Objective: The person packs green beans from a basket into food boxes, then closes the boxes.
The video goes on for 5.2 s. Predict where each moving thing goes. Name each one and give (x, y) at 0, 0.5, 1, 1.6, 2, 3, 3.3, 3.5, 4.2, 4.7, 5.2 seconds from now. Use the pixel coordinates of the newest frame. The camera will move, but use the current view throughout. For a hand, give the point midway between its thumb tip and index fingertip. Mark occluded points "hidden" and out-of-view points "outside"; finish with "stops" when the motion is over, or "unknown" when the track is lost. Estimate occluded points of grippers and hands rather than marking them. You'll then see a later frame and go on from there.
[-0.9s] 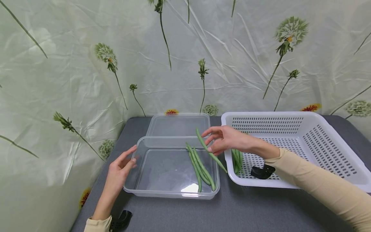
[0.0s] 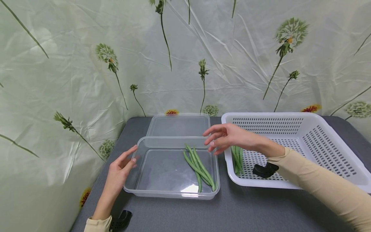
green bean: hidden (242, 155) (242, 155) (242, 155) (242, 155) (240, 151) (248, 150) (247, 146) (242, 140) (227, 144) (215, 152)
right hand: (207, 141) (229, 134) (238, 140) (245, 141) (245, 143) (240, 135) (241, 135) (241, 132) (232, 125) (218, 125) (205, 133)

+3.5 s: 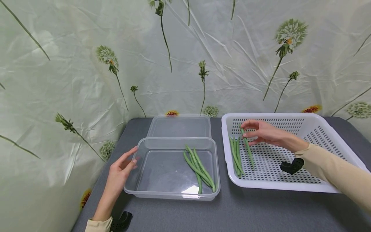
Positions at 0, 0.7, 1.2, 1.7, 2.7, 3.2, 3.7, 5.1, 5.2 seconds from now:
green bean: (248, 146) (242, 141) (227, 145) (215, 153) (198, 164) (198, 164) (198, 164) hidden hidden
green bean: hidden hidden hidden hidden (238, 154) (238, 154) (238, 154) (240, 148) (240, 146)
right hand: (241, 133) (232, 126) (218, 126) (205, 133) (221, 133) (240, 142) (241, 148) (236, 140) (236, 137)

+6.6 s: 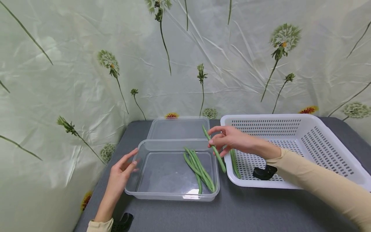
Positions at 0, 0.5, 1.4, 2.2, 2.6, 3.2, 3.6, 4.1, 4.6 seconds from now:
green bean: (215, 150) (202, 155) (181, 174) stops
green bean: hidden hidden hidden hidden (236, 158) (236, 158) (236, 157) (236, 148) (238, 138)
right hand: (207, 139) (198, 145) (210, 134) (233, 138) (236, 146) (235, 148) (234, 150) (233, 141) (233, 130)

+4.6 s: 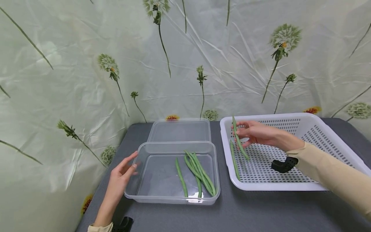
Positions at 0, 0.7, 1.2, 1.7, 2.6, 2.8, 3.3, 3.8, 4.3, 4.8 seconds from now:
green bean: (238, 140) (215, 142) (205, 153) (186, 169) stops
green bean: (234, 162) (234, 162) (234, 162) (234, 162) (234, 162) (234, 162) (234, 162) (235, 162) (235, 162) (237, 155)
right hand: (233, 132) (211, 132) (199, 145) (206, 138) (240, 145) (239, 150) (236, 152) (235, 152) (234, 155) (233, 148)

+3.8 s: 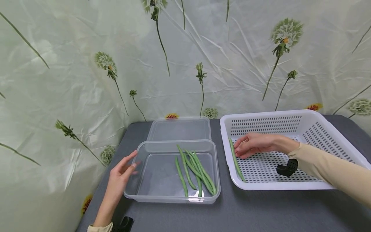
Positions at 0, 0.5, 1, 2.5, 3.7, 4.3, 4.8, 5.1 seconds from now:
green bean: (235, 160) (236, 161) (237, 153) (192, 171) (192, 171) hidden hidden hidden
left hand: (134, 158) (134, 158) (134, 158) (134, 159) (131, 155) (133, 137) (138, 136) (140, 137)
right hand: (235, 151) (235, 154) (233, 146) (196, 149) (213, 121) (194, 105) (196, 109) (200, 111)

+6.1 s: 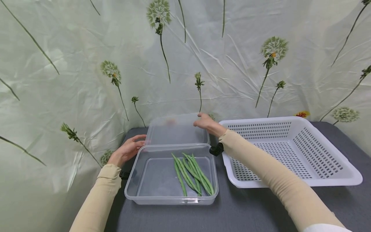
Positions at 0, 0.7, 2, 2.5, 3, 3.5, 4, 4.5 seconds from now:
translucent plastic box lid: (177, 130) (174, 124) (175, 121) (176, 123) (170, 121) (163, 131) (172, 161) (172, 168)
left hand: (143, 140) (139, 133) (134, 129) (132, 132) (126, 136) (122, 140) (132, 150) (135, 154)
right hand: (195, 119) (194, 115) (208, 111) (210, 112) (207, 120) (211, 131) (208, 156) (205, 175)

